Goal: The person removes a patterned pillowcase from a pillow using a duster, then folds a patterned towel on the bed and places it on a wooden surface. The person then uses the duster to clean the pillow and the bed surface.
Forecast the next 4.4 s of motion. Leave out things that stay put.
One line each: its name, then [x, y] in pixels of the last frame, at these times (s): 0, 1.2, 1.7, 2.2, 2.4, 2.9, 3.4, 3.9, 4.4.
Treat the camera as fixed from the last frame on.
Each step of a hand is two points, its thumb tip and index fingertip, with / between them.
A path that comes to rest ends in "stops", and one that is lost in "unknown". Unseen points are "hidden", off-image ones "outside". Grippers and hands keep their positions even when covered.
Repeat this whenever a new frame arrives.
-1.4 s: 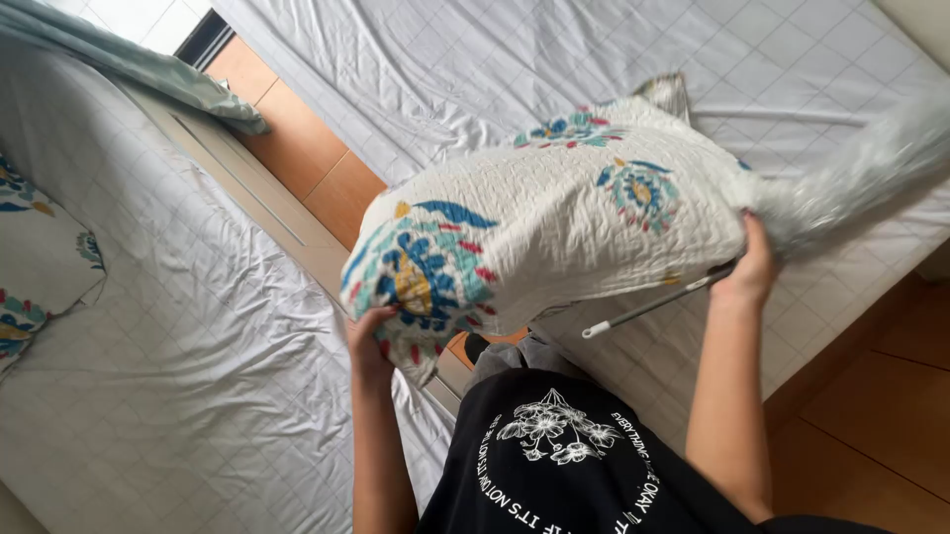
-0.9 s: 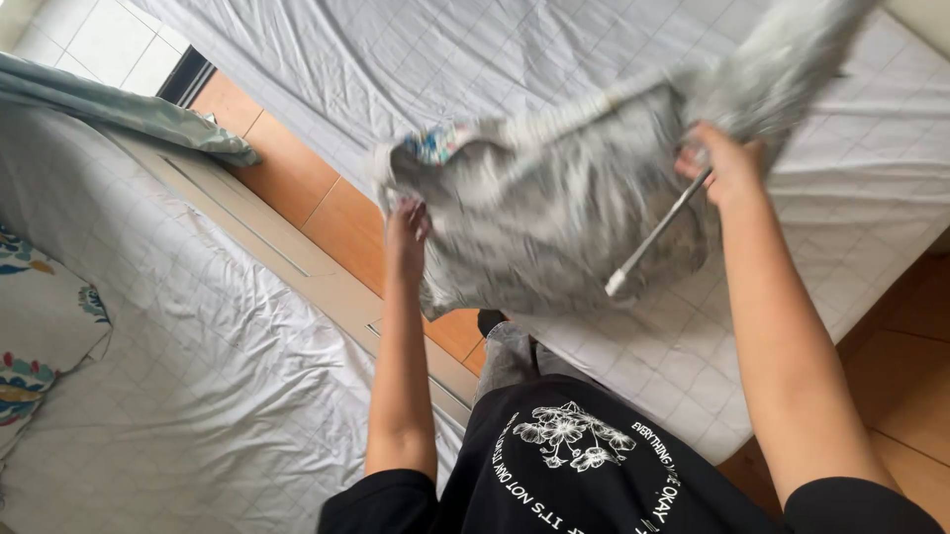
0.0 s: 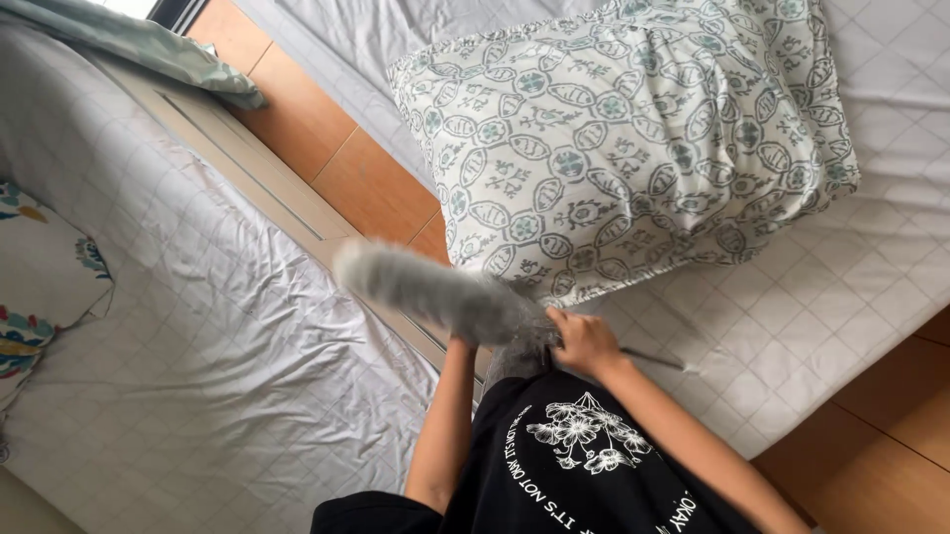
gray fluffy duster: [475, 307] [718, 223] [724, 223] [480, 315] [666, 236] [514, 278] [486, 123] [524, 89] [482, 103]
patterned pillowcase: [623, 148] [607, 177] [599, 176] [609, 163] [598, 171] [601, 166] [586, 177] [573, 170] [575, 170]
left hand: [459, 271]/[477, 260] [450, 292]/[477, 279] [457, 318]/[466, 326] [464, 324]/[469, 327] [461, 323]/[472, 323] [453, 318]/[466, 327] [450, 327]/[466, 331] [453, 326]/[462, 328] [457, 331]/[464, 331]
right hand: [556, 341]/[548, 309] [670, 301]/[670, 298] [718, 290]/[720, 283] [565, 338]/[551, 305] [684, 292]/[698, 287] [587, 322]/[590, 299] [564, 175]/[556, 149] [608, 125]/[607, 113] [570, 130]/[543, 104]

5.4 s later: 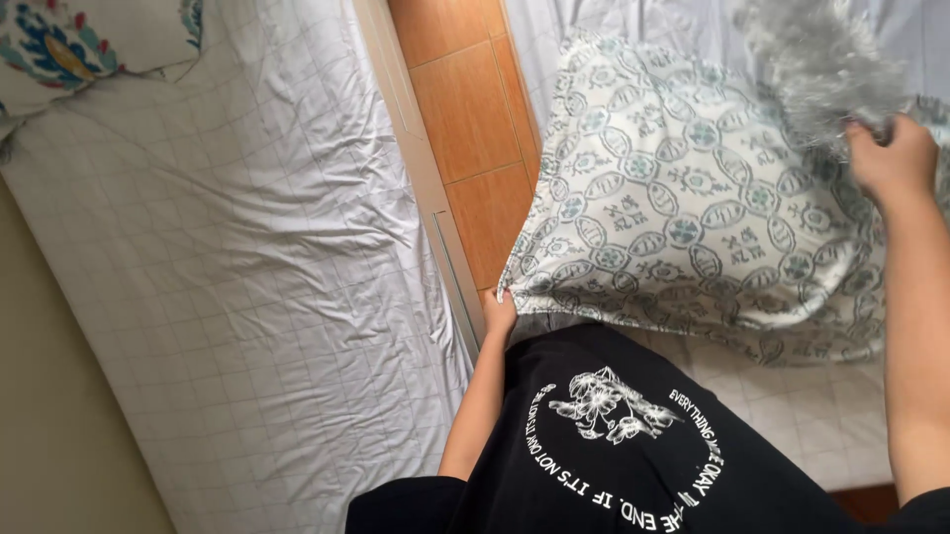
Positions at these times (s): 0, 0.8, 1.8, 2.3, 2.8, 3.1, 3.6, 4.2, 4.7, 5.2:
gray fluffy duster: [834, 89] outside [769, 192] outside [945, 379] outside [738, 267] [710, 296] [762, 254] [919, 249]
patterned pillowcase: [705, 208] [745, 207] [722, 201] [766, 195] [791, 192] [783, 198] [796, 205] [763, 200] stops
left hand: [506, 289]/[498, 286] [634, 136]/[613, 149] [581, 168]/[581, 183] [607, 160]/[589, 161] [852, 266]/[848, 236] [900, 237]/[845, 240] [754, 198]/[761, 209] [721, 187]/[720, 207] [721, 192]/[711, 210] [730, 196]/[729, 217]
right hand: [844, 140]/[869, 145] outside [781, 266]/[788, 262] outside [924, 426]/[911, 429] outside [780, 359]/[794, 353] [737, 367]/[757, 360] [766, 331]/[760, 340] [894, 320]/[890, 332]

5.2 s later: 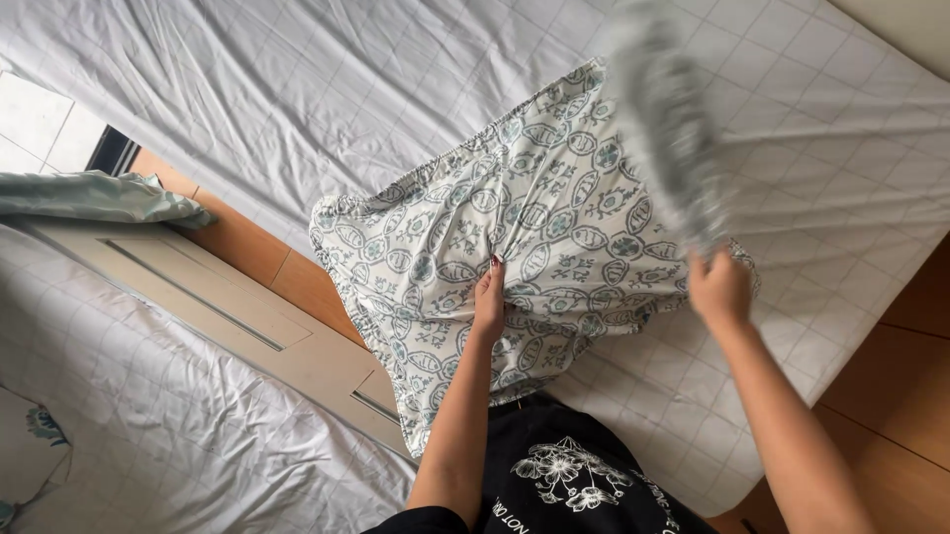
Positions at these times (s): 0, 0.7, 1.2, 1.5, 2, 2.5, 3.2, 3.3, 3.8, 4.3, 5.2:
gray fluffy duster: [680, 166] [647, 209] [580, 242] [719, 125] [768, 184] [710, 198] [711, 189] stops
patterned pillowcase: [520, 237] [511, 234] [514, 255] [519, 242] [520, 247] [518, 241] [518, 232] [518, 226] [511, 211] [508, 195] [528, 187]
white pillow: hidden hidden hidden hidden hidden hidden hidden [606, 272] [544, 238] [546, 232] [588, 218]
left hand: [495, 261]/[512, 273] [495, 262]/[510, 274] [493, 262]/[506, 275] [493, 264]/[510, 269] [493, 264]/[506, 279] [503, 264]/[516, 273] [609, 259]/[620, 229] [594, 259]/[617, 229] [494, 247]/[489, 251] [559, 234]/[560, 207] [612, 176]/[613, 156]
right hand: [691, 253]/[703, 259] [707, 245]/[713, 222] [672, 254]/[663, 231] [734, 193]/[745, 184] [765, 230]/[772, 233] [685, 302]/[731, 282] [609, 246]/[605, 232] [631, 238]/[639, 234] [605, 266]/[616, 259] [597, 267]/[603, 260] [654, 233]/[653, 242]

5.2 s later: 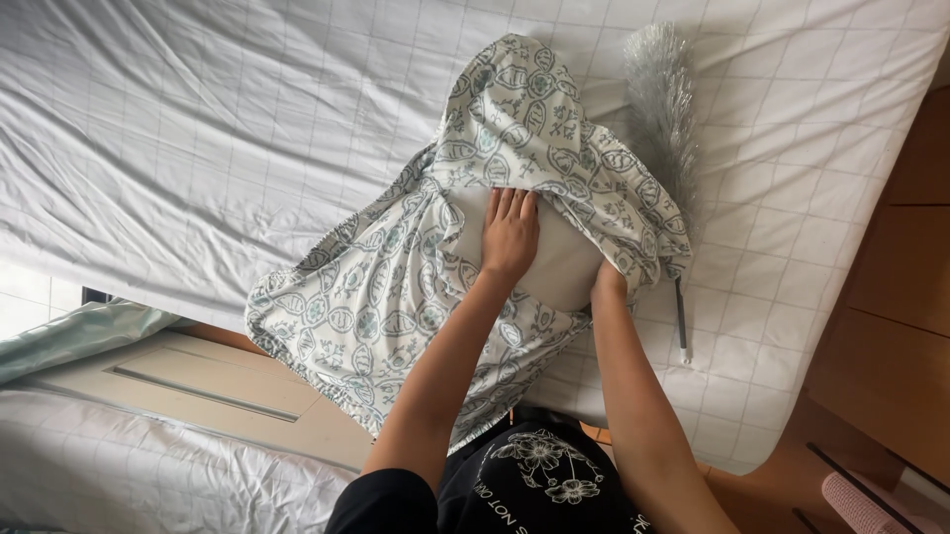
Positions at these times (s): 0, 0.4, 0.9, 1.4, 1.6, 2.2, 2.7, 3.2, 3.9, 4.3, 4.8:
patterned pillowcase: [460, 237] [460, 246] [448, 251] [399, 322] [401, 340] [381, 321] [356, 351] [325, 413] [294, 363] [278, 337] [229, 404]
white pillow: [534, 249] [532, 264] [436, 314] [391, 375] [393, 387] [425, 377] [410, 419] [356, 505] [334, 528] outside outside
left hand: [534, 212]/[529, 190] [529, 230]/[527, 215] [559, 311]/[570, 273] [529, 334]/[537, 278] [529, 351]/[534, 294] [507, 432]/[504, 392] outside/[459, 506] outside outside outside [326, 447]/[286, 444]
right hand: [616, 235]/[622, 239] [608, 246]/[620, 237] [531, 327]/[542, 300] [444, 449]/[465, 402] [460, 451]/[476, 406] [565, 350]/[549, 335] [516, 315]/[486, 302] [542, 519]/[526, 477] [418, 348]/[421, 344] [396, 296]/[417, 295] [314, 384]/[337, 388]

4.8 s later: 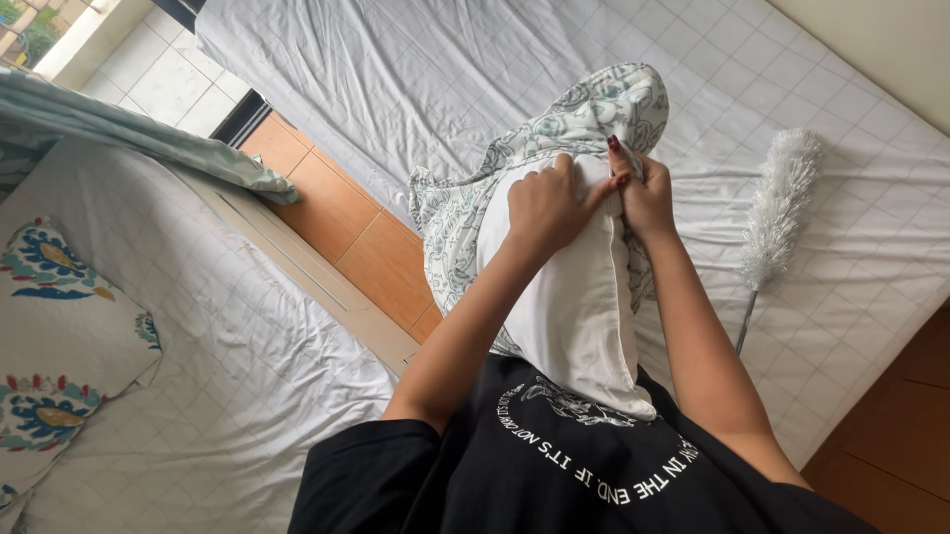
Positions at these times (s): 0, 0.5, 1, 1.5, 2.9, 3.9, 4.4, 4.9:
patterned pillowcase: [527, 148] [487, 172] [450, 219] [474, 228] [522, 195] [552, 147] [482, 90] [483, 75]
white pillow: [564, 282] [557, 274] [591, 255] [604, 266] [668, 256] [674, 250] [687, 253] [653, 263]
left hand: [612, 188]/[561, 188] [557, 235]/[542, 249] [520, 186]/[523, 198] [505, 177]/[498, 163] [491, 300]/[480, 312] [470, 238]/[485, 255] [292, 165]/[312, 174] [322, 135]/[351, 143]
right hand: [617, 149]/[608, 173] [601, 150]/[610, 170] [653, 161]/[627, 172] [649, 208]/[643, 201] [783, 230]/[758, 231] [732, 310]/[726, 332] [922, 306]/[895, 324] unknown

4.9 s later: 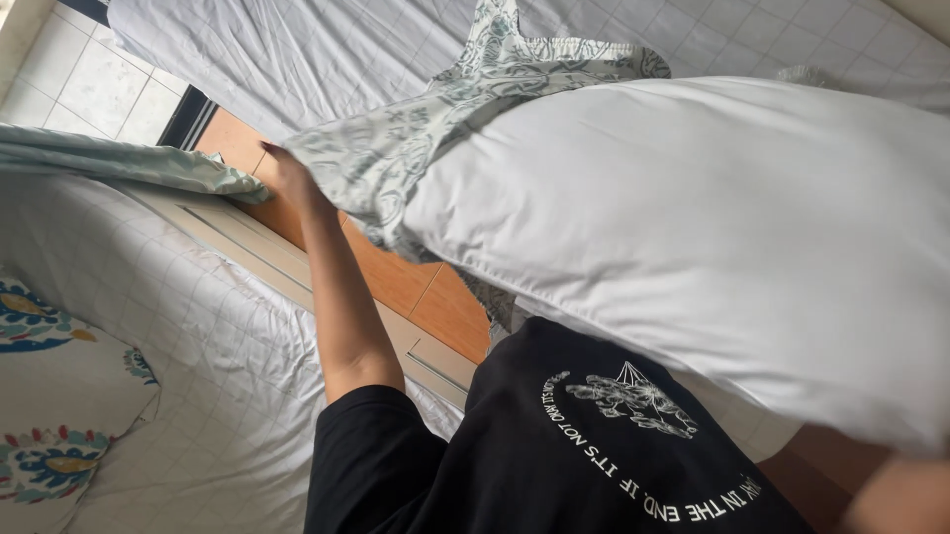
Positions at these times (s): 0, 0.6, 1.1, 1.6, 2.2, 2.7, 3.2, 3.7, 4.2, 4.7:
patterned pillowcase: [416, 141] [537, 118] [537, 118] [537, 118] [506, 139] [482, 130] [489, 129] [496, 117] [523, 28] [492, 179]
white pillow: [643, 257] [615, 255] [634, 241] [582, 212] [545, 292] [497, 301] [527, 287] [544, 281] [653, 201] [620, 277]
left hand: [260, 156]/[296, 156] [496, 266]/[492, 271] [536, 242]/[502, 207] [590, 293]/[555, 207] [537, 394]/[545, 359] [455, 417]/[462, 389] [467, 355]/[452, 322] [440, 296]/[460, 302] [582, 291]/[548, 261] [494, 240]/[425, 244]

